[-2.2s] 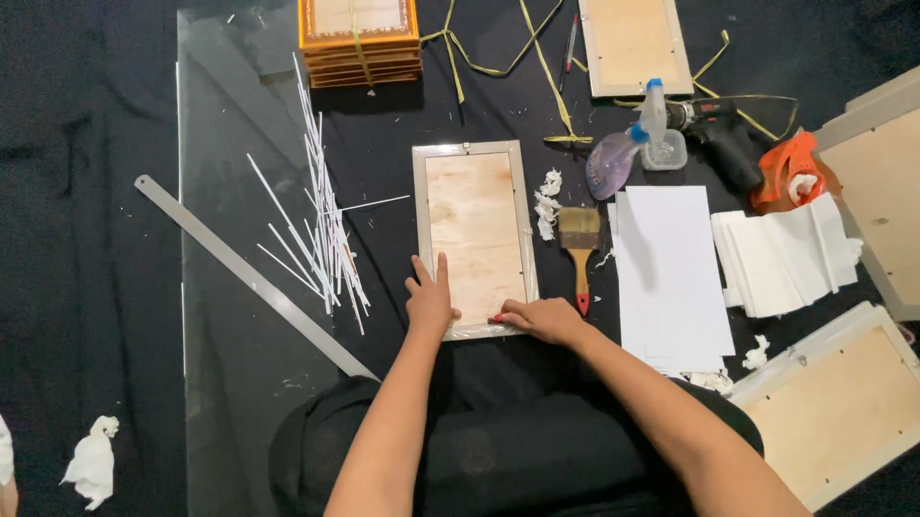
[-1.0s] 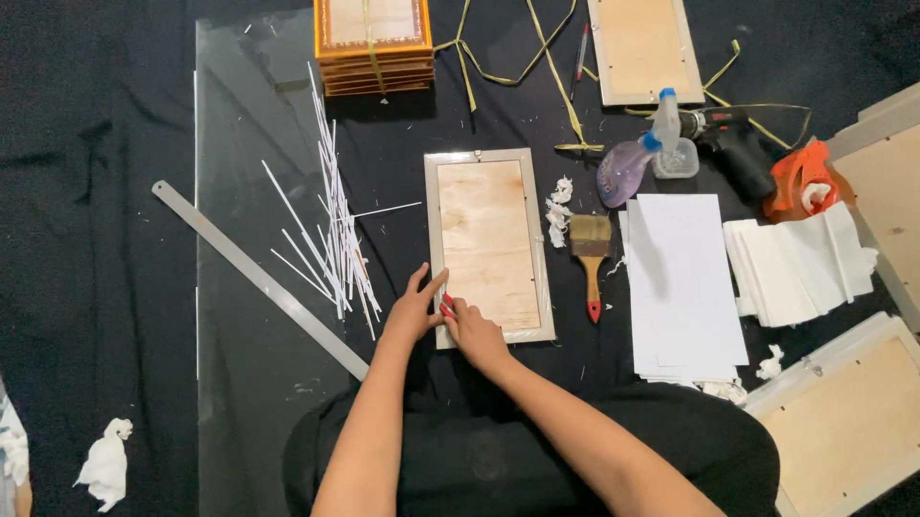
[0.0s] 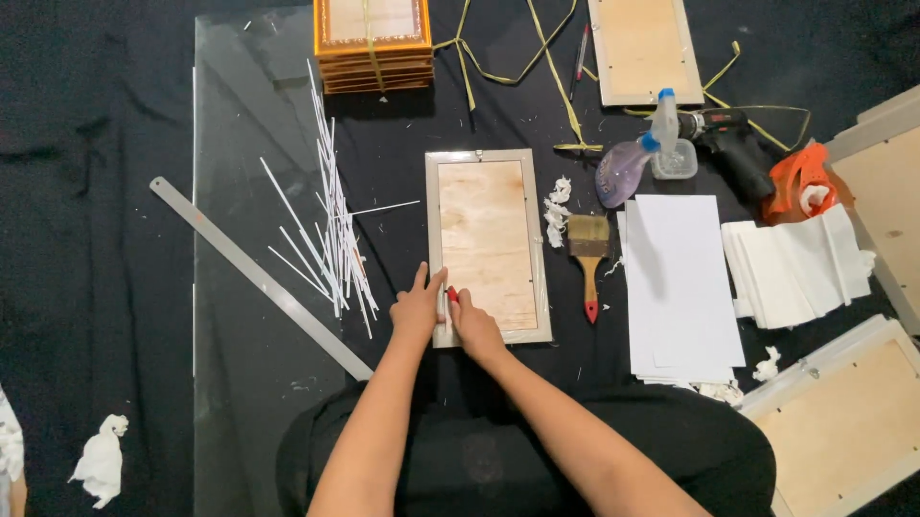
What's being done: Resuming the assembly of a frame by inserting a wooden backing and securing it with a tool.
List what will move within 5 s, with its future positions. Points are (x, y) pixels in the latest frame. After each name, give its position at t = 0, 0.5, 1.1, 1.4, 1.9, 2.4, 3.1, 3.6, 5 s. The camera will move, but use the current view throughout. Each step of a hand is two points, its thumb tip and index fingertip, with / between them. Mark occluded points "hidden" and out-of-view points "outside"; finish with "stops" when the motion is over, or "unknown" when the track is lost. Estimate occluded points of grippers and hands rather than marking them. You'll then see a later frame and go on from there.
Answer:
red utility knife: (456, 302) (456, 300) (455, 299) (456, 298) (488, 298) (537, 235) (528, 219) (528, 215) (520, 207)
left hand: (439, 319)/(441, 272) (442, 318)/(442, 272) (444, 319)/(443, 271) (444, 321)/(442, 272) (447, 317)/(443, 270) (485, 302)/(475, 242) (486, 303)/(478, 243) unknown
right hand: (450, 301)/(456, 309) (454, 299)/(456, 306) (447, 298)/(452, 306) (451, 296)/(454, 305) (484, 271)/(475, 287) (538, 206)/(535, 213) (526, 212)/(526, 227) (525, 211)/(534, 217) (520, 215)/(523, 222)

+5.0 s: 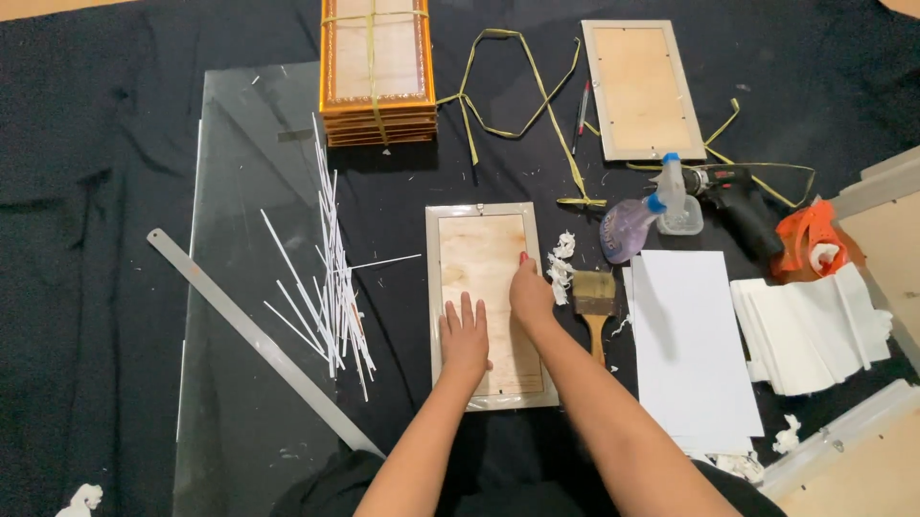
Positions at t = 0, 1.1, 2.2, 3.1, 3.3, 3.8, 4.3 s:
red utility knife: (523, 263) (493, 213) (495, 216) (488, 223) (486, 222) (452, 273) (438, 278)
left hand: (488, 369)/(479, 305) (477, 369)/(478, 305) (465, 351)/(455, 292) (465, 351)/(455, 293) (465, 351)/(455, 293) (463, 350)/(451, 302) (438, 345)/(436, 325)
right hand: (524, 271)/(526, 277) (492, 205)/(500, 215) (492, 213)/(501, 219) (488, 228)/(495, 229) (493, 242)/(495, 235) (450, 288)/(461, 264) (432, 282)/(446, 282)

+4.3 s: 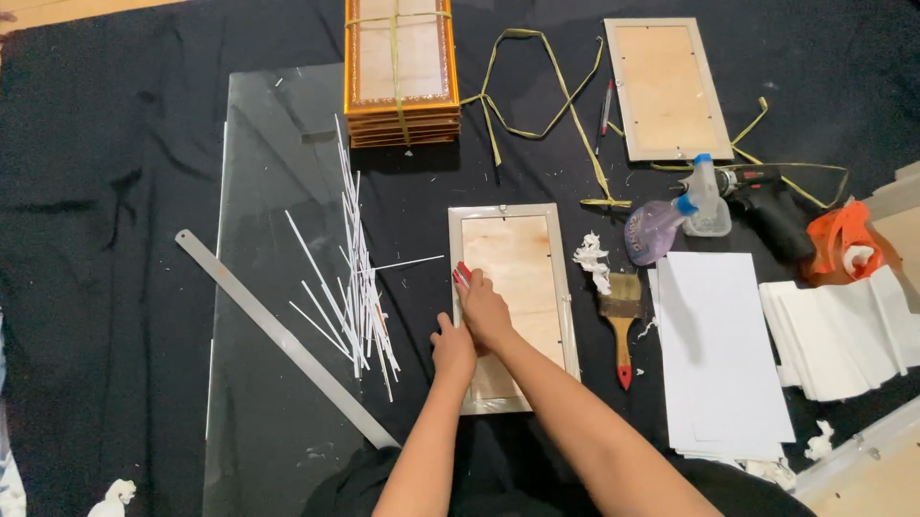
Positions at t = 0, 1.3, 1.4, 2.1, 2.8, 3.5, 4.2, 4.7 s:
red utility knife: (463, 279) (469, 272) (469, 271) (472, 270) (473, 268) (472, 269) (486, 358) (481, 359)
left hand: (462, 346)/(459, 326) (467, 346)/(464, 306) (467, 345)/(463, 305) (488, 347)/(466, 297) (485, 348)/(467, 299) (487, 348)/(469, 302) (465, 340)/(469, 299) (468, 353)/(471, 299)
right hand: (457, 283)/(470, 283) (467, 281)/(472, 286) (467, 281)/(471, 287) (465, 275)/(474, 282) (468, 274)/(475, 283) (464, 276)/(474, 284) (488, 363)/(497, 369) (482, 369)/(492, 369)

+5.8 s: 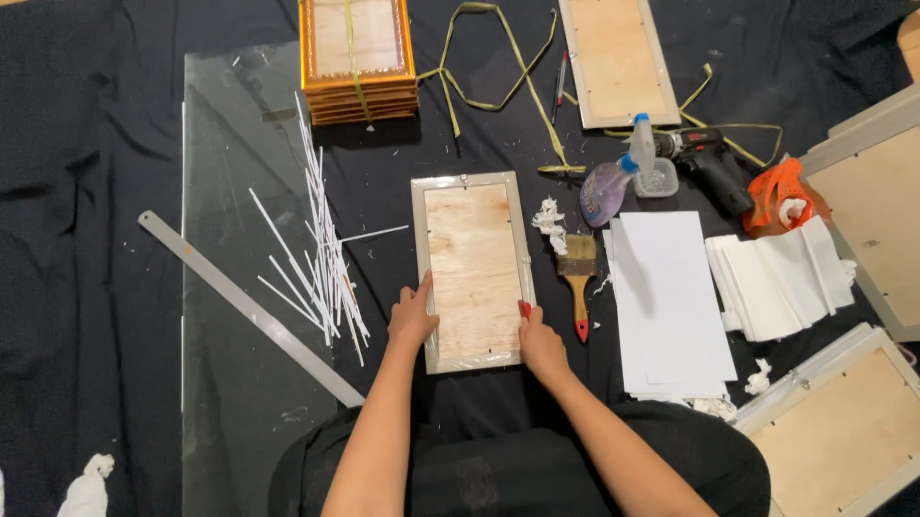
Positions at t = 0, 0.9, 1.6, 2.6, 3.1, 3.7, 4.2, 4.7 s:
red utility knife: (525, 312) (498, 349) (514, 240) (507, 229) (474, 196) (470, 194) (511, 201) (566, 315)
left hand: (434, 316)/(427, 274) (436, 314)/(427, 273) (436, 315)/(426, 273) (436, 316)/(428, 274) (434, 316)/(427, 274) (436, 316)/(428, 273) (435, 317)/(428, 274) (440, 339)/(416, 301)
right hand: (525, 319)/(529, 325) (498, 350)/(511, 351) (513, 234)/(513, 247) (506, 233)/(510, 241) (473, 196)/(481, 206) (470, 196)/(477, 204) (507, 205)/(509, 199) (559, 333)/(578, 304)

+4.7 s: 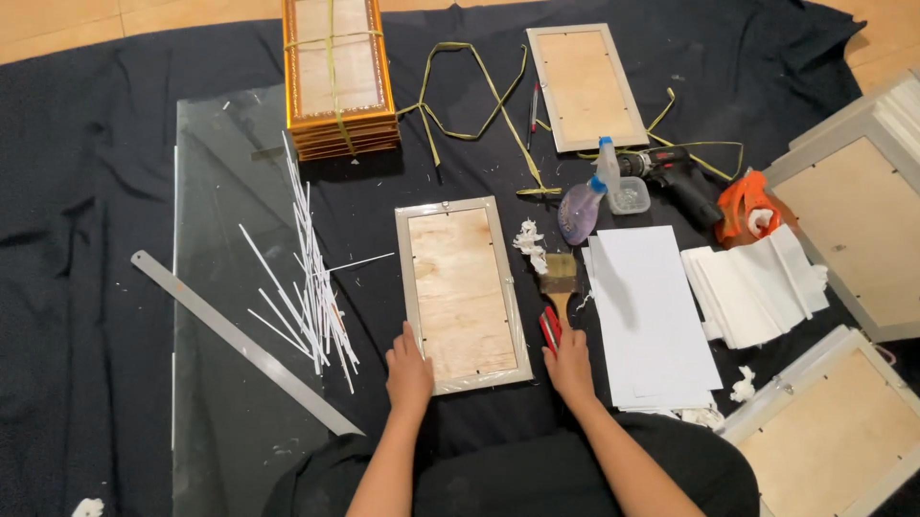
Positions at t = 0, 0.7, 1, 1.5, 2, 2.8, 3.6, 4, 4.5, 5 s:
gray picture frame with stained plywood backing: (461, 293) (460, 293) (462, 304) (469, 300) (698, 344) (852, 457) (836, 430) stops
left hand: (428, 360)/(404, 324) (436, 367)/(404, 347) (425, 353)/(417, 358) (421, 341)/(429, 353) (429, 365)/(429, 378) (436, 375)/(434, 381) (430, 352)/(405, 337) stops
right hand: (546, 350)/(563, 320) (512, 360)/(528, 339) (519, 339)/(526, 350) (527, 331)/(533, 346) (776, 415)/(759, 427) outside (743, 367)/(735, 357) (512, 220)/(500, 215) (572, 152)/(569, 148) (557, 130)/(557, 141)

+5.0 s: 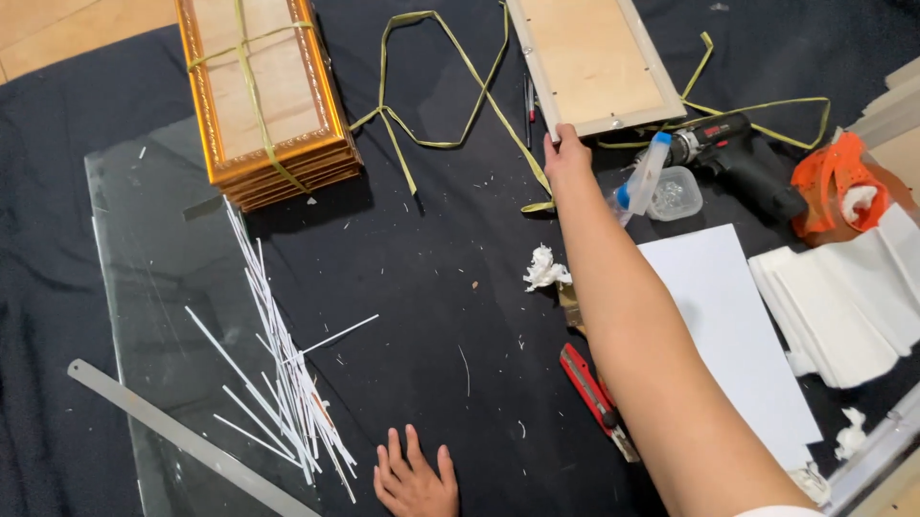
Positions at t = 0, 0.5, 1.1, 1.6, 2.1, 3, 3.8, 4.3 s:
gray picture frame with plain plywood backing: (592, 55) (572, 54) (542, 327) (571, 487) (477, 364) (460, 379) stops
red utility knife: (597, 399) (597, 399) (597, 399) (597, 399) (597, 399) (597, 399) (589, 394) (644, 377)
left hand: (440, 446)/(408, 427) (441, 450)/(408, 431) (439, 457)/(407, 440) (418, 432)/(418, 430) (425, 417)/(432, 425) (420, 445)/(404, 434) (455, 516)/(399, 436) (461, 510)/(405, 435)
right hand: (564, 121)/(565, 131) (569, 85)/(565, 95) (697, 347)/(671, 311) (660, 439)/(640, 399) (532, 312)/(534, 272) (556, 461)/(551, 424) (587, 420)/(601, 388) (675, 378)/(723, 364)

